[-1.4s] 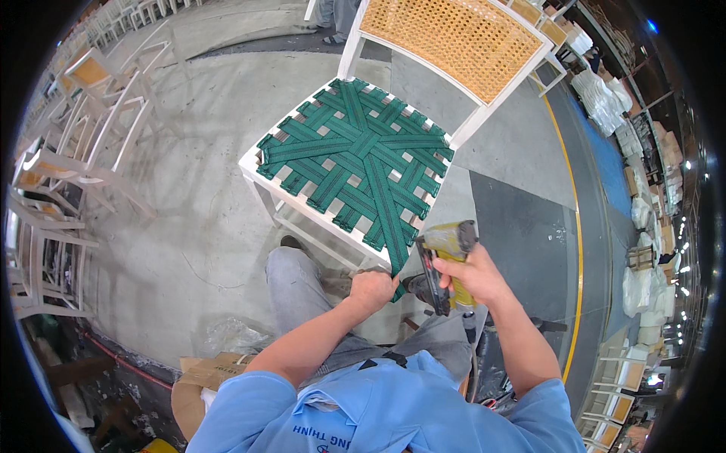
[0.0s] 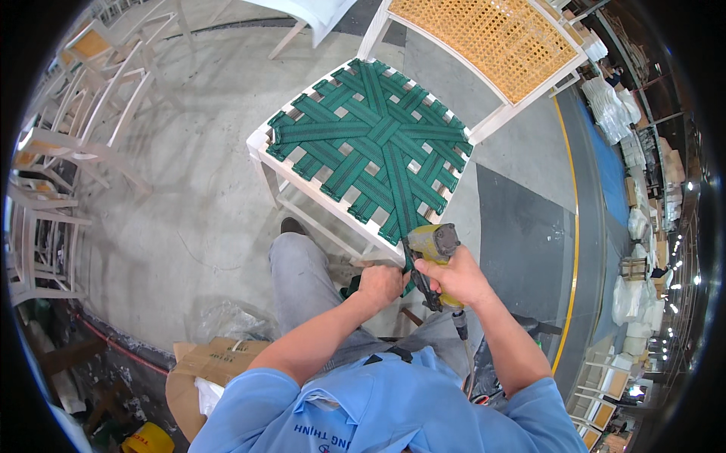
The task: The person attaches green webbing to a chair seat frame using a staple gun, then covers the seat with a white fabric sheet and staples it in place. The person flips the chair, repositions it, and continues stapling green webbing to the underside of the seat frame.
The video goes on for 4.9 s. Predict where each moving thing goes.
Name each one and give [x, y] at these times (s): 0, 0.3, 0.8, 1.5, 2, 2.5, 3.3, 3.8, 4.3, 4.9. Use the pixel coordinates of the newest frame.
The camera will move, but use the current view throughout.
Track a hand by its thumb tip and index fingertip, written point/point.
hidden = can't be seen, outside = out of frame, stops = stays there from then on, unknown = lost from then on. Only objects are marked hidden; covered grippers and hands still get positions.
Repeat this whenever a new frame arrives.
yellow pneumatic staple gun: [433, 256] [457, 262] [460, 256] [440, 250] [503, 280] [519, 354] [513, 351] stops
red-handled scissors: [482, 400] [482, 400] [482, 400] [482, 400] [482, 400] [482, 400] [482, 397] [516, 378] [459, 245] [439, 243]
green webbing strap: [406, 275] [408, 262] [375, 245] [374, 247] [370, 254] [379, 277] [383, 277] [383, 265] [393, 267] [401, 273]
left hand: [411, 275]/[393, 282] [415, 276]/[396, 286] [410, 194]/[412, 207] [409, 193]/[412, 206] [405, 199]/[405, 211] [398, 212]/[383, 218] [396, 216]/[378, 218] [395, 201]/[397, 209] [409, 208]/[410, 215] [420, 217]/[422, 224]
right hand: [417, 264]/[425, 266] [443, 261]/[442, 260] [440, 254]/[440, 253] [419, 256]/[425, 254] [489, 272]/[484, 270] [522, 338]/[513, 340] [471, 393]/[474, 395] [502, 375]/[511, 365] [446, 258]/[450, 238] [427, 250]/[426, 233]

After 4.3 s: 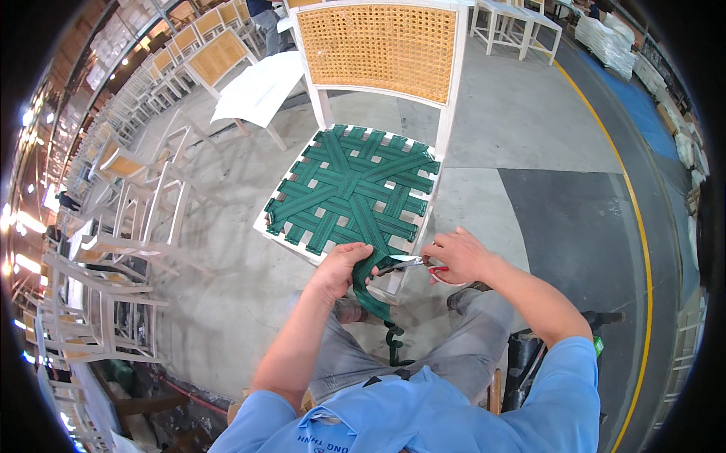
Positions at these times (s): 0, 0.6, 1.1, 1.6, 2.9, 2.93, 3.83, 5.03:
red-handled scissors: [422, 265] [408, 268] [555, 371] [550, 420] hidden hidden hidden hidden
green webbing strap: [370, 299] [374, 303] [370, 332] [405, 338] hidden hidden hidden hidden
white fabric sheet: hidden hidden hidden hidden [254, 434] [254, 434] [266, 438] [173, 386]
left hand: [370, 245]/[376, 251] [378, 251]/[385, 256] [356, 310]/[357, 315] [417, 354]/[413, 350] [411, 340]/[420, 334] [405, 345]/[414, 337] [289, 441]/[293, 446] [159, 362]/[166, 362]
right hand: [433, 279]/[430, 259] [415, 277]/[410, 261] [538, 369]/[552, 370] [540, 419]/[552, 419] [472, 274]/[483, 245] [461, 276]/[468, 247] unknown

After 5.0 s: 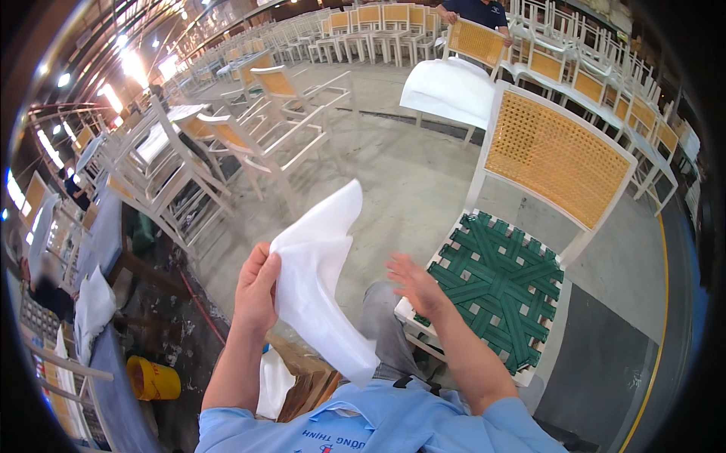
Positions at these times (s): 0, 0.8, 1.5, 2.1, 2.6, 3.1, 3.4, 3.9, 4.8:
white fabric sheet: [318, 277] [457, 285] [525, 324] [569, 172] [500, 237] [487, 293] [491, 298] [485, 308] [483, 292]
left hand: [276, 251]/[282, 255] [430, 358]/[433, 346] [522, 285]/[532, 276] [526, 108]/[532, 101] [455, 316]/[462, 308] [421, 329]/[428, 325] [412, 337]/[420, 333] [449, 279]/[452, 255] [508, 319]/[520, 301]
right hand: [403, 255]/[390, 257] [526, 261]/[525, 239] [595, 325]/[595, 306] [638, 222]/[641, 211] [570, 299]/[572, 293] [530, 351]/[531, 344] [521, 381]/[523, 374] [538, 351]/[537, 354] [534, 443]/[535, 446]

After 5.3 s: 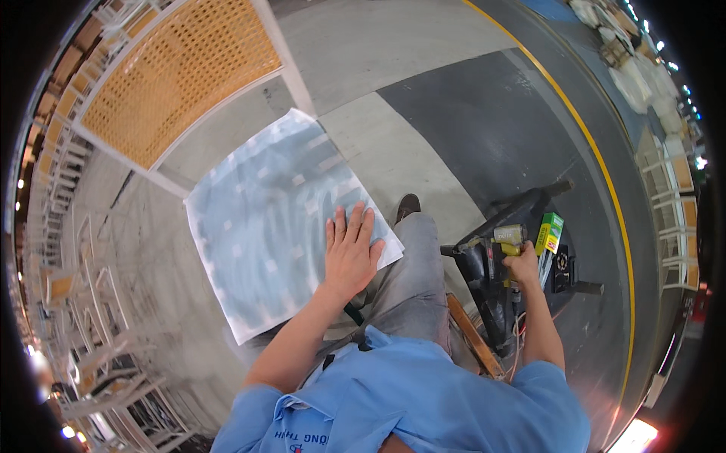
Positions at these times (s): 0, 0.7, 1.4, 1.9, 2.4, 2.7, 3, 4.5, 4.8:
yellow pneumatic staple gun: [508, 243] [426, 239] [400, 254] [374, 205] [366, 204] [353, 168] [341, 168] [319, 126] [303, 110]
right hand: [505, 257]/[513, 243] [458, 250]/[421, 221] [437, 251]/[400, 242] [422, 211]/[380, 195] [411, 207]/[372, 198] [406, 178]/[363, 168] [396, 176]/[351, 169] [375, 141]/[337, 133] [358, 124]/[329, 118]

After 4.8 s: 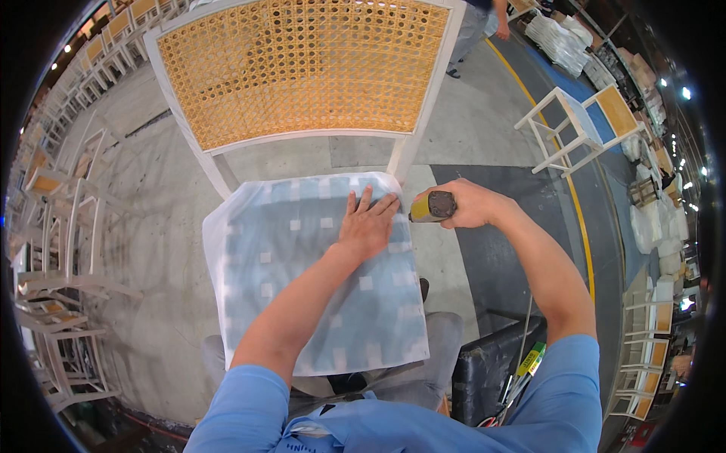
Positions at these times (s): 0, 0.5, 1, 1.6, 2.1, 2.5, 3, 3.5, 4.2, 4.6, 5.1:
white chair with cane back and webbed seat: [315, 255] [315, 255] [315, 255] [315, 255] [324, 245] [328, 234] [336, 237] [359, 238] [360, 251] stops
yellow pneumatic staple gun: [433, 207] [431, 203] [426, 186] [429, 189] [487, 370] [501, 388] [492, 346] [513, 312] [509, 286] [492, 305] [468, 327]
white fabric sheet: [314, 272] [314, 272] [314, 272] [314, 272] [323, 261] [331, 247] [337, 249] [364, 247] [361, 254] [365, 256] [366, 255]
left hand: [388, 222]/[396, 200] [389, 218]/[394, 195] [390, 208]/[395, 187] [361, 209]/[362, 184] [233, 316]/[235, 304] [260, 312]/[261, 303] [281, 345]/[283, 341] [343, 362]/[346, 356] [340, 367]/[338, 358] stops
right hand: [448, 226]/[422, 203] [439, 225]/[430, 207] [423, 205]/[424, 194] [423, 210]/[428, 196] [470, 352]/[476, 333] [483, 364]/[491, 346] [474, 327]/[478, 322] [492, 297]/[496, 293] [488, 282]/[492, 279] [471, 302]/[477, 297] [452, 326]/[458, 317]

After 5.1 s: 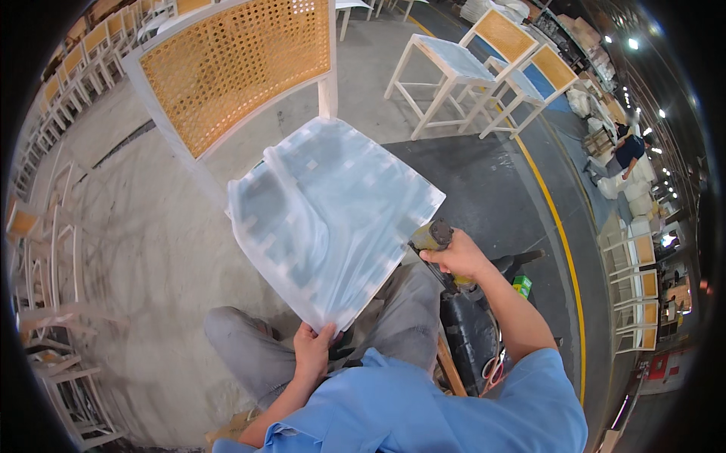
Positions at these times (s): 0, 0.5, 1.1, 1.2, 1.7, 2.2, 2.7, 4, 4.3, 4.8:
white chair with cane back and webbed seat: [327, 210] [327, 210] [327, 210] [327, 210] [327, 210] [317, 211] [295, 205] [285, 221] [284, 210] [284, 210]
yellow pneumatic staple gun: [433, 241] [416, 267] [398, 292] [420, 293] [498, 307] stops
white fabric sheet: [332, 217] [333, 220] [330, 222] [333, 224] [325, 219] [326, 220] [310, 212] [302, 224] [298, 213] [294, 186]
left hand: [332, 324]/[327, 314] [336, 324]/[332, 314] [338, 327]/[334, 318] [335, 329]/[332, 320] [265, 302]/[261, 299] [235, 220]/[244, 222] [245, 260]/[256, 256] [234, 276]/[204, 250] [212, 254]/[188, 235] [198, 226]/[187, 212]
right hand: [422, 256]/[426, 249] [408, 281]/[413, 273] [397, 307]/[400, 292] [416, 306]/[417, 290] [490, 301]/[488, 301] [448, 278]/[450, 269] [382, 212]/[388, 206] [400, 255]/[401, 249] [396, 248]/[397, 224] [402, 226]/[397, 215]

